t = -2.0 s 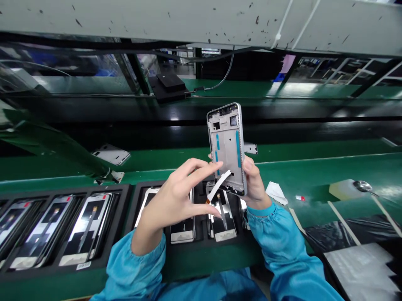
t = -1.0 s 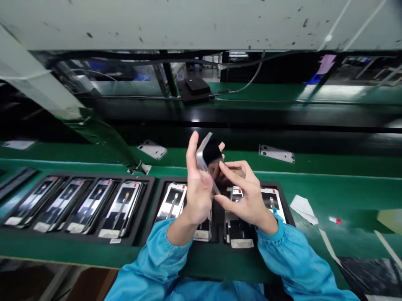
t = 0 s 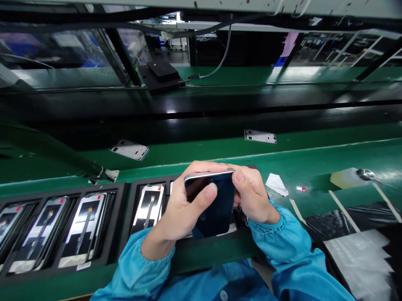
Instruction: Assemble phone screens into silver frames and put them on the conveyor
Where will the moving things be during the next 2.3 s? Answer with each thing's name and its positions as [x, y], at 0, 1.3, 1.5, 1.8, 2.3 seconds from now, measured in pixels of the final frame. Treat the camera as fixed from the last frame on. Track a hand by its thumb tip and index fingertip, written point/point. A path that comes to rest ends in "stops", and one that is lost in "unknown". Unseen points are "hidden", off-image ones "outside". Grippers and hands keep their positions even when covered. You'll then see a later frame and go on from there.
silver phone frame with fitted black screen: [212, 203] [153, 172] [154, 172] [153, 171] [179, 183]
left hand: [213, 185]/[225, 178] [93, 144]/[116, 140] [95, 145]/[120, 141] [86, 143]/[123, 139] [124, 151]/[168, 145]
right hand: [232, 172]/[203, 187] [171, 215]/[190, 228] [164, 236]/[186, 232] [178, 206]/[197, 219] [208, 178]/[193, 179]

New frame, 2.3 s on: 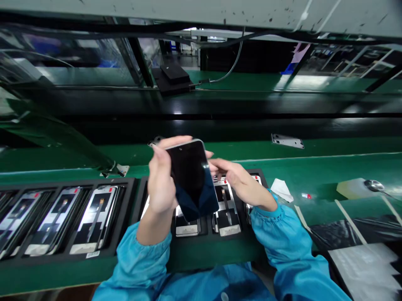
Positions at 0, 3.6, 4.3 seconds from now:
silver phone frame with fitted black screen: [192, 179] [296, 134] [296, 134]
empty silver phone frame: hidden [226, 174] [233, 165]
phone screen with flex cable: hidden [270, 151] [251, 129]
left hand: [152, 143]/[187, 142] [205, 138]/[236, 145] [229, 172]/[236, 144]
right hand: [223, 174]/[204, 176] [268, 157]/[262, 156] [281, 133]/[266, 118]

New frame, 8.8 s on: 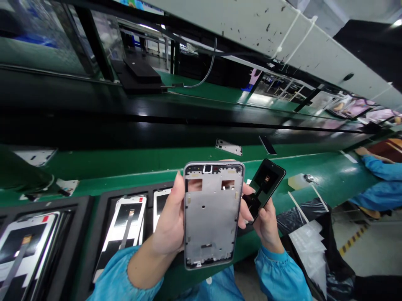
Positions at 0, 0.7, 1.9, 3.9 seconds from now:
empty silver phone frame: [212, 215] [186, 185] [189, 177] hidden
phone screen with flex cable: [263, 189] [264, 189] [265, 196] [216, 178]
left hand: [185, 171]/[253, 194] [145, 148]/[197, 147] [144, 151]/[190, 136] unknown
right hand: [260, 208]/[248, 189] [259, 210]/[253, 192] [252, 244]/[245, 203] [208, 218]/[213, 173]

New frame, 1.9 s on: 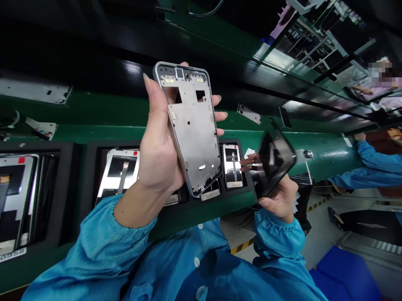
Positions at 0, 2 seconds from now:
phone screen with flex cable: [273, 162] [220, 138]
right hand: [249, 203]/[247, 168] [206, 177]/[217, 132]

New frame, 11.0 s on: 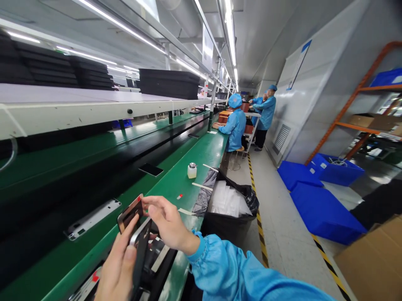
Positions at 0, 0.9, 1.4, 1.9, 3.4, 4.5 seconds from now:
empty silver phone frame: hidden [155, 238] [112, 246] [105, 274] outside [58, 298]
phone screen with flex cable: [131, 217] [147, 235] [95, 227] [91, 228] [162, 221] [108, 269]
small film with red pull tab: [139, 199] [158, 198] [185, 199] [187, 198] hidden hidden
right hand: [146, 208]/[140, 203] [163, 201]/[167, 206] [180, 199]/[186, 201] [185, 197]/[188, 198] [170, 219]/[156, 232] [147, 290]/[124, 250]

